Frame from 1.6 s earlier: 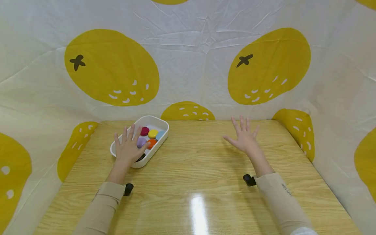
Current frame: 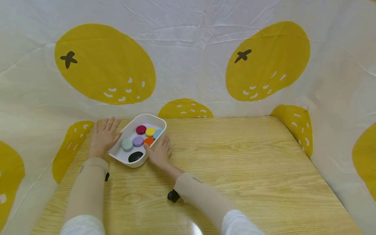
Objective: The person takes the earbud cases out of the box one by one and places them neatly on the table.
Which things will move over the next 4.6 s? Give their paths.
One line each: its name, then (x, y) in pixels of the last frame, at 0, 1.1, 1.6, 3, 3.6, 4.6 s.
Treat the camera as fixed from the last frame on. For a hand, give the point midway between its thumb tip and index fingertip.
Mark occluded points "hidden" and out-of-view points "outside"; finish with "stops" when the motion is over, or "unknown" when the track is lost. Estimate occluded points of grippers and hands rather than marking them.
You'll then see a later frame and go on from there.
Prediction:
white plastic box: (138, 140) (138, 141) (140, 143) (181, 155) (209, 161) (233, 166)
mint green earbud case: (127, 145) (127, 147) (130, 149) (171, 168) (198, 172) (222, 178)
lavender earbud case: (138, 141) (138, 142) (141, 145) (177, 158) (203, 163) (225, 168)
dark red earbud case: (141, 130) (140, 131) (141, 133) (168, 147) (193, 150) (215, 155)
yellow earbud case: (150, 132) (150, 132) (151, 134) (179, 144) (204, 148) (225, 153)
black oval earbud case: (135, 157) (138, 158) (143, 160) (192, 172) (219, 179) (243, 187)
orange earbud case: (149, 141) (149, 143) (152, 144) (187, 153) (213, 158) (235, 164)
light blue earbud case: (157, 133) (157, 134) (160, 134) (189, 141) (214, 146) (236, 151)
left hand: (117, 127) (121, 133) (123, 135) (159, 156) unknown
right hand: (154, 139) (154, 142) (157, 142) (199, 150) (227, 157) (250, 163)

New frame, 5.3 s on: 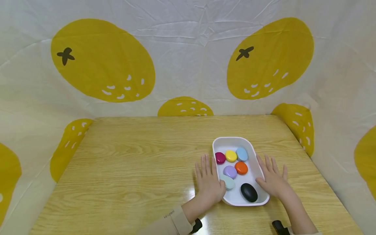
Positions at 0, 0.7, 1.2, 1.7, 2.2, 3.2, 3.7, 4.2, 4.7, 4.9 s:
mint green earbud case: (227, 182) (229, 185) (230, 186) (230, 186) (232, 187) (224, 154) (202, 149) (201, 153) (198, 152) (198, 152)

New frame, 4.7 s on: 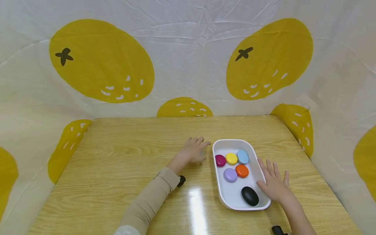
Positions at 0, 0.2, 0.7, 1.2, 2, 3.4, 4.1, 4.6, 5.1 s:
lavender earbud case: (230, 175) (230, 175) (230, 175) (233, 178) (233, 179) (181, 153) (178, 154) stops
left hand: (208, 151) (218, 150) (235, 172) (237, 180) (241, 181) (183, 153) (191, 150) (226, 158) (235, 165)

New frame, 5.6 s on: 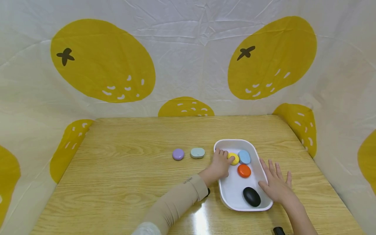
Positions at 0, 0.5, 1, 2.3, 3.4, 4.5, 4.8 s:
dark red earbud case: hidden hidden (227, 151) (165, 154) (162, 155) stops
left hand: (231, 167) (228, 162) (232, 158) (167, 153) (206, 145) (240, 161) (239, 162)

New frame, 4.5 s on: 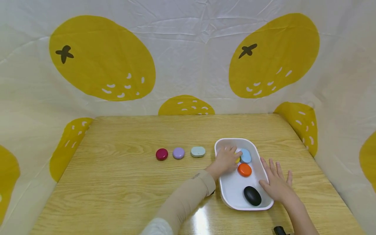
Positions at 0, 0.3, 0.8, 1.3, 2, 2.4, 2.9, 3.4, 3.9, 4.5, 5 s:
yellow earbud case: (237, 159) (238, 159) (238, 158) (221, 147) (158, 145) (148, 152) (147, 154) (145, 154) stops
left hand: (241, 160) (240, 161) (240, 160) (222, 149) (161, 146) (149, 152) (147, 154) (163, 146) (215, 166) (247, 195) (255, 203)

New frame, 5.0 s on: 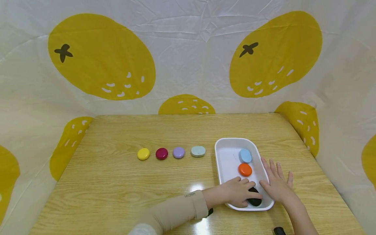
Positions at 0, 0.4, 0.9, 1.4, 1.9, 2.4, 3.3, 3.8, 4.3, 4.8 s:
black oval earbud case: (254, 197) (254, 198) (248, 190) (214, 156) (202, 166) (202, 167) (198, 166) stops
left hand: (256, 203) (257, 207) (253, 196) (218, 159) (205, 167) (204, 169) (230, 161) (249, 177) (254, 182) (251, 181)

